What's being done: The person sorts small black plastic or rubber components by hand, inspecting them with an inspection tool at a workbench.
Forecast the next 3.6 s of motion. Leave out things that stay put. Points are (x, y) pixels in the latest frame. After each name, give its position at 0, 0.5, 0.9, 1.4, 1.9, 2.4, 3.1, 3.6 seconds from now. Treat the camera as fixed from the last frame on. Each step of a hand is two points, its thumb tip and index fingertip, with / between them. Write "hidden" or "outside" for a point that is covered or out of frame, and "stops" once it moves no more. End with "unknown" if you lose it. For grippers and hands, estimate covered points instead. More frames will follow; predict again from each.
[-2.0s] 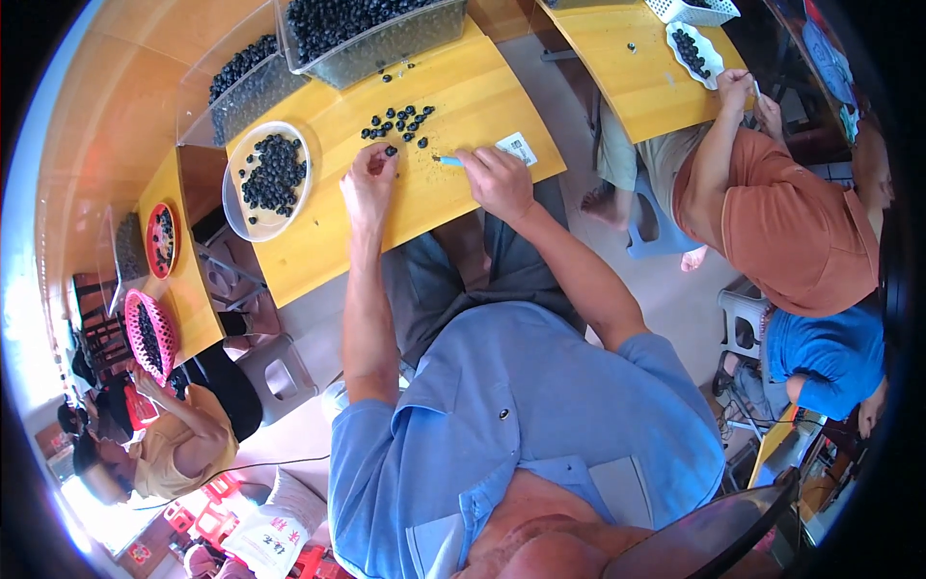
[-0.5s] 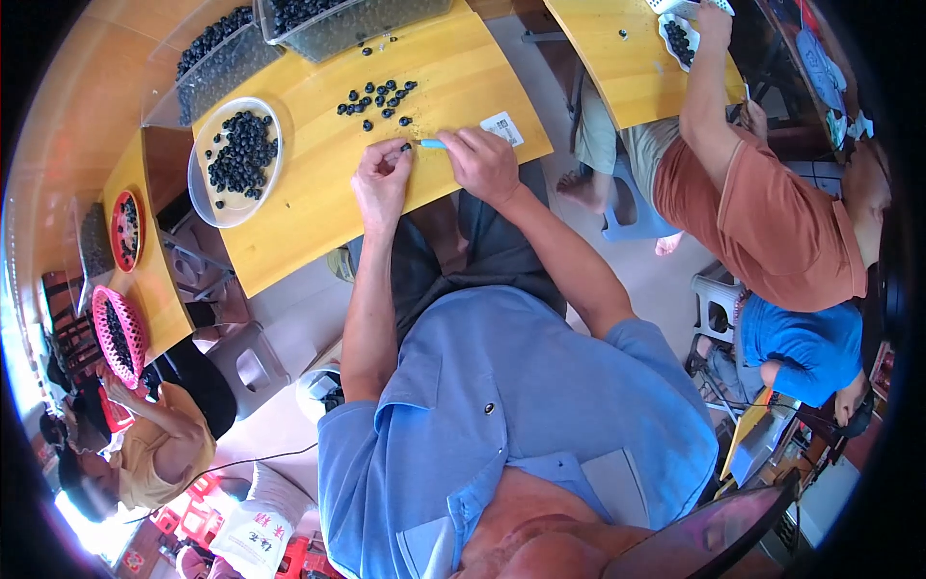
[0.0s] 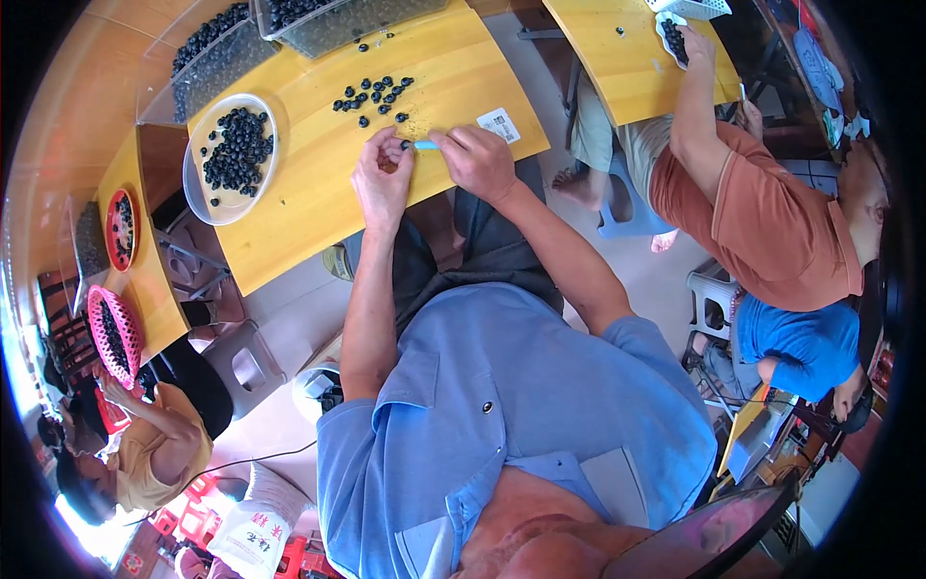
small black component: (401, 117) (401, 117) (401, 117) (400, 116) (378, 134) (384, 144) (402, 145) (403, 146)
left hand: (410, 149)/(393, 130) (406, 150)/(386, 130) (263, 146)/(252, 135) (401, 120)/(396, 109) (387, 138)/(380, 129) (389, 146)/(384, 140) (408, 148)/(393, 131) (409, 151)/(394, 128)

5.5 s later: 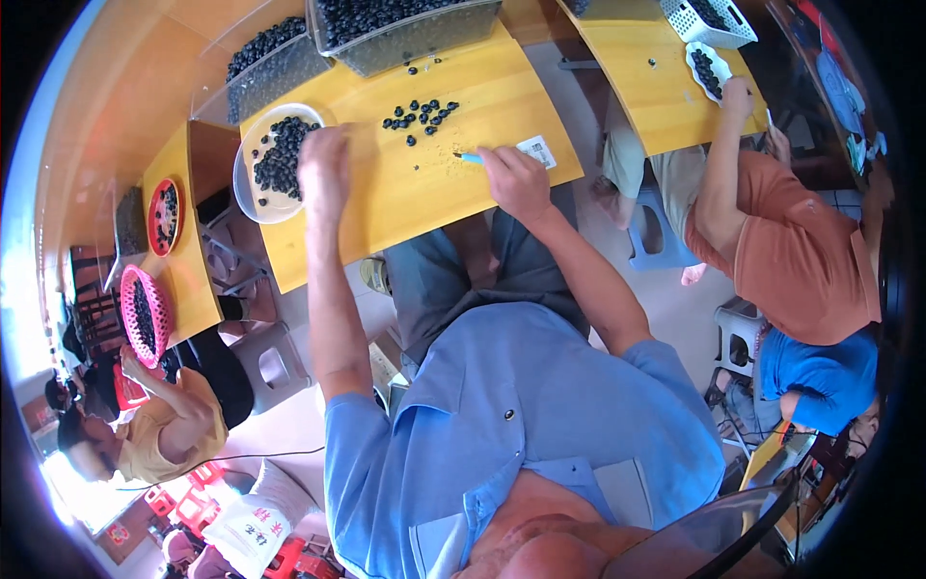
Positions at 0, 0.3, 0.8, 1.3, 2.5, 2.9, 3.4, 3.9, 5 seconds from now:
small black component: (411, 140) (407, 143) (402, 147) (446, 160) (379, 161) hidden hidden hidden hidden
small black component: (430, 130) (430, 130) (430, 130) (430, 130) (430, 130) (430, 130) (418, 132) (431, 155) (448, 163)
left hand: (342, 147)/(342, 129) (409, 148)/(410, 138) (404, 154)/(398, 146) (449, 165)/(440, 161) (382, 166)/(374, 164) (366, 142)/(366, 129) (430, 135)/(418, 128) (434, 158)/(432, 146) (450, 168)/(438, 149)

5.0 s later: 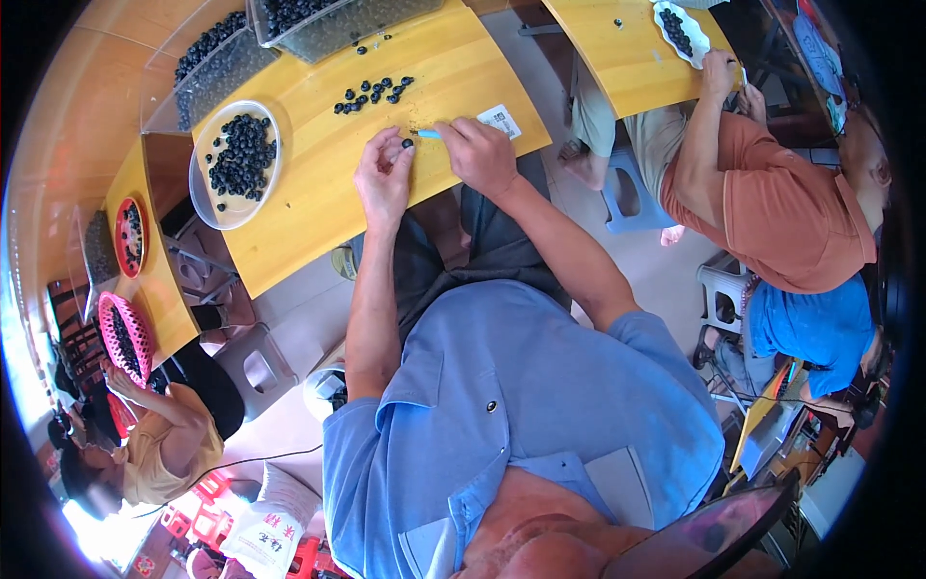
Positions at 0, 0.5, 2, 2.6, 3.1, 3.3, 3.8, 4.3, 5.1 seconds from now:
small black component: hidden hidden (349, 108) (349, 108) (349, 108) (349, 108) (355, 116) (375, 123) (407, 135)
left hand: (409, 148)/(395, 130) (237, 169)/(230, 160) (413, 144)/(400, 128) (412, 146)/(394, 123) (274, 162)/(266, 154) (240, 159)/(229, 151) (358, 119)/(351, 112) (368, 125)/(360, 122) (410, 139)/(400, 135)

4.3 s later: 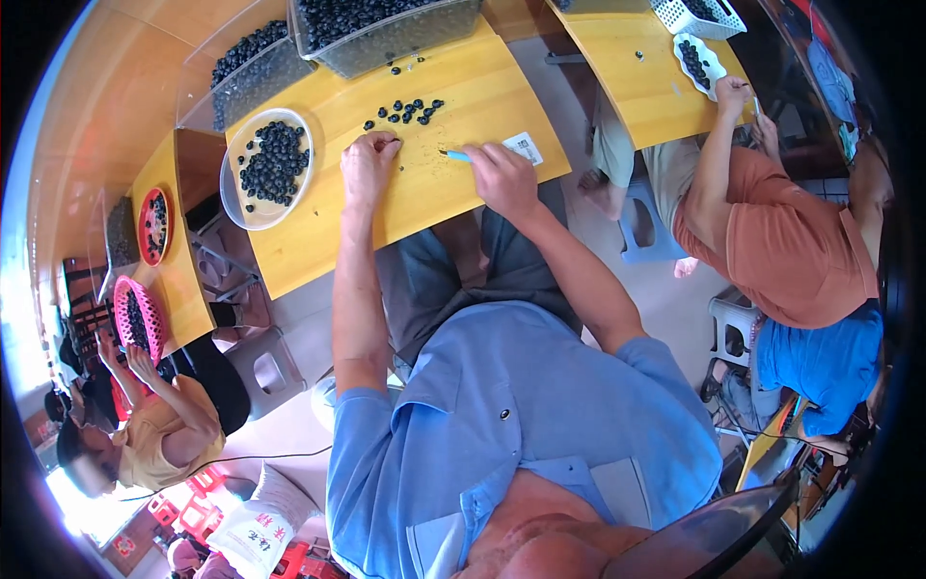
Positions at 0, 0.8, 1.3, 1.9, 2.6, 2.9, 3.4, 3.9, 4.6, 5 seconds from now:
small black component: (405, 141) (435, 155) (437, 157) (437, 161) hidden hidden hidden hidden hidden hidden
small black component: (369, 124) (369, 124) (369, 124) (369, 124) (369, 124) (369, 124) (380, 132) (434, 157) stops
left hand: (398, 142)/(390, 139) (437, 159)/(427, 155) (439, 161)/(428, 157) (436, 165)/(429, 159) (275, 180)/(263, 168) (362, 133)/(353, 119) (385, 135)/(374, 131) (437, 162)/(428, 158) stops

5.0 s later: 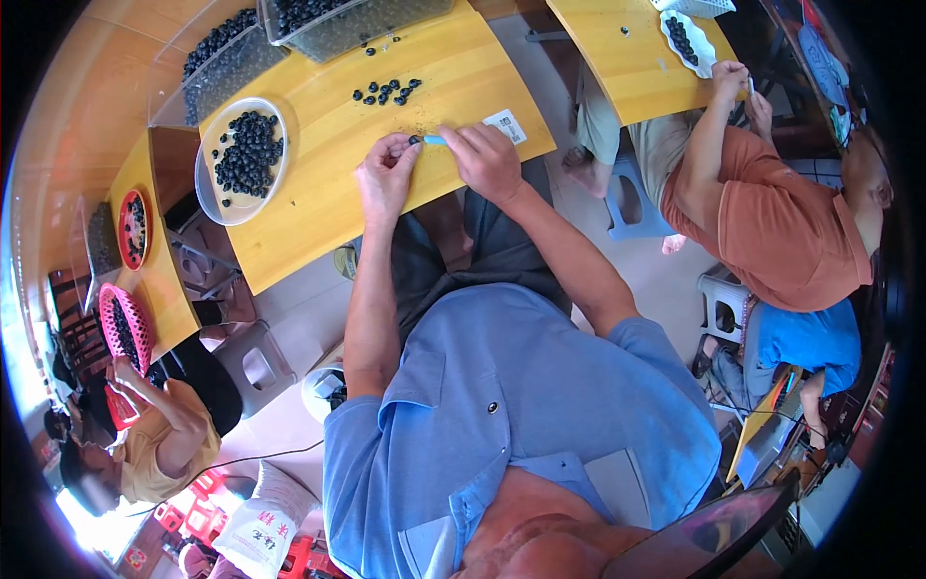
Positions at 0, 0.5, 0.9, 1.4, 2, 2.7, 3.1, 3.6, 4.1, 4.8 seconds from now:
small black component: (357, 96) (357, 96) (357, 96) (357, 96) (357, 96) (357, 96) (354, 105) (351, 116) (414, 137) (418, 139)
left hand: (414, 145)/(407, 138) (416, 146)/(410, 138) (415, 146)/(409, 138) (413, 147)/(408, 138) (410, 150)/(404, 140) (308, 118)/(309, 104) (351, 103)/(352, 94) (354, 118)/(345, 113) (418, 142)/(408, 137) (419, 144)/(408, 138)

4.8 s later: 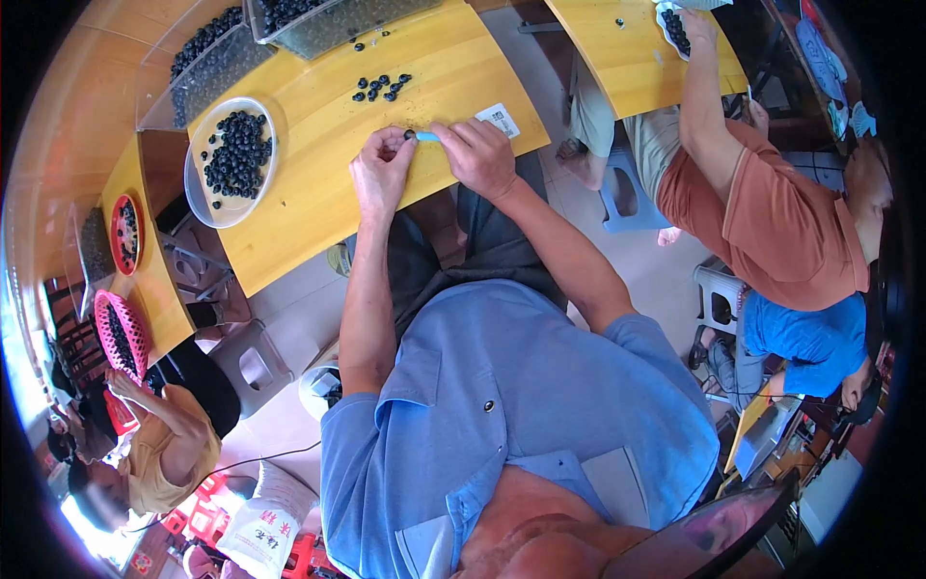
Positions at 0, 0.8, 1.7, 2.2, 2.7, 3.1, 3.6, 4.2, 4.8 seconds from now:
small black component: (409, 135) (346, 135) hidden hidden hidden hidden hidden hidden hidden
small black component: (359, 97) (359, 97) (363, 105) (366, 110) (406, 135) (410, 136) (290, 140) hidden hidden
small black component: (362, 83) (362, 83) (362, 83) (362, 83) (362, 83) (362, 83) (362, 83) (362, 83) (353, 107)
left hand: (411, 140)/(399, 134) (355, 142)/(345, 136) (363, 101)/(356, 96) (371, 116)/(361, 108) (408, 139)/(398, 135) (409, 142)/(401, 137) (298, 143)/(289, 140) (359, 86)/(365, 74) (362, 110)/(351, 105)

